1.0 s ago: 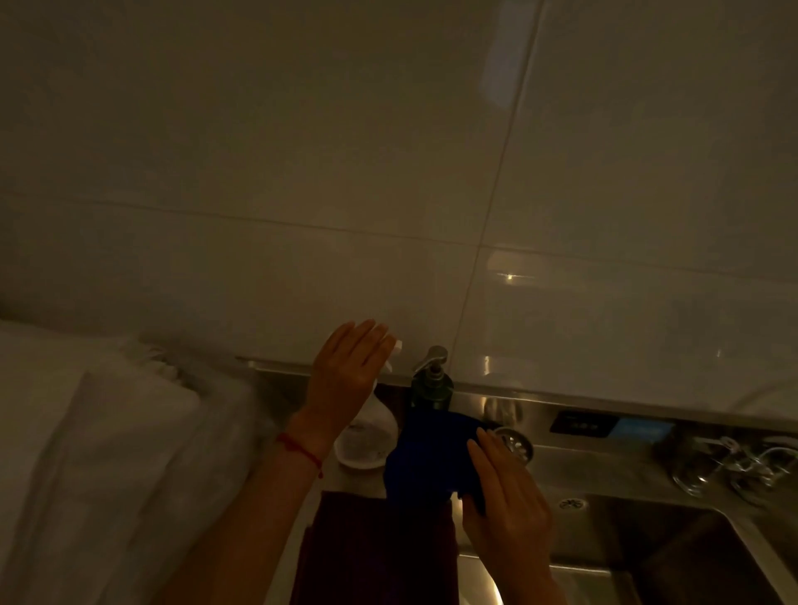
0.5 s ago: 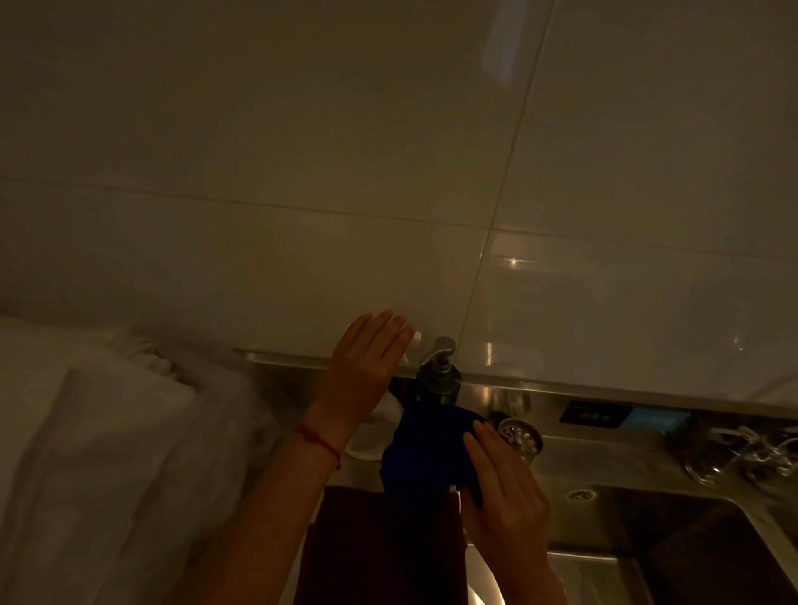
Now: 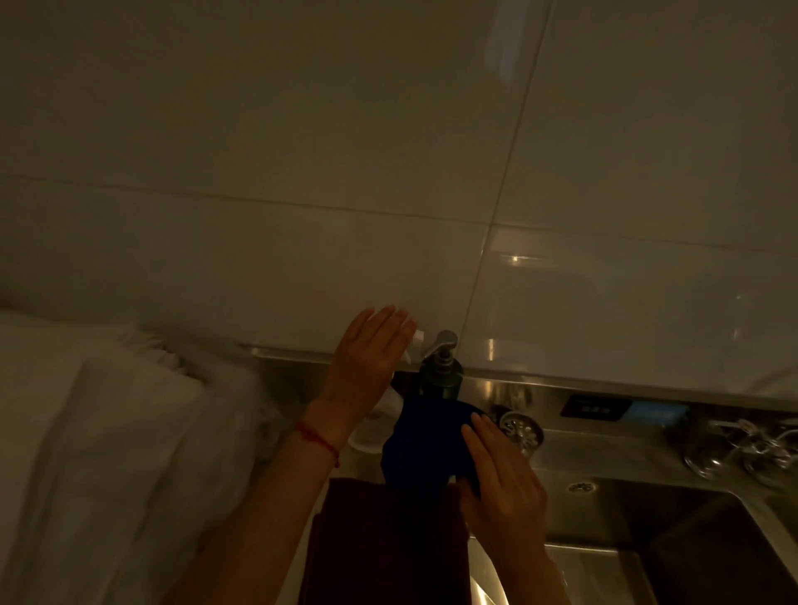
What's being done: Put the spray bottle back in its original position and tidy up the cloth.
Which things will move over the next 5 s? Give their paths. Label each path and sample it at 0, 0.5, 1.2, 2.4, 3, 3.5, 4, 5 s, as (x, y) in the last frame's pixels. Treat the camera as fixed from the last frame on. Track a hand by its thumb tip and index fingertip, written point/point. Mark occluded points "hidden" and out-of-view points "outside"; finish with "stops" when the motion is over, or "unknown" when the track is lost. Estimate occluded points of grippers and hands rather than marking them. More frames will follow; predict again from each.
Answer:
dark blue cloth: (431, 445) (435, 457) (435, 487) outside outside outside outside outside
left hand: (380, 347)/(404, 321) (382, 369)/(401, 334) (431, 535)/(420, 459) outside outside outside outside outside
right hand: (463, 465)/(468, 422) (467, 493)/(474, 440) (463, 518)/(469, 470) outside outside outside outside outside

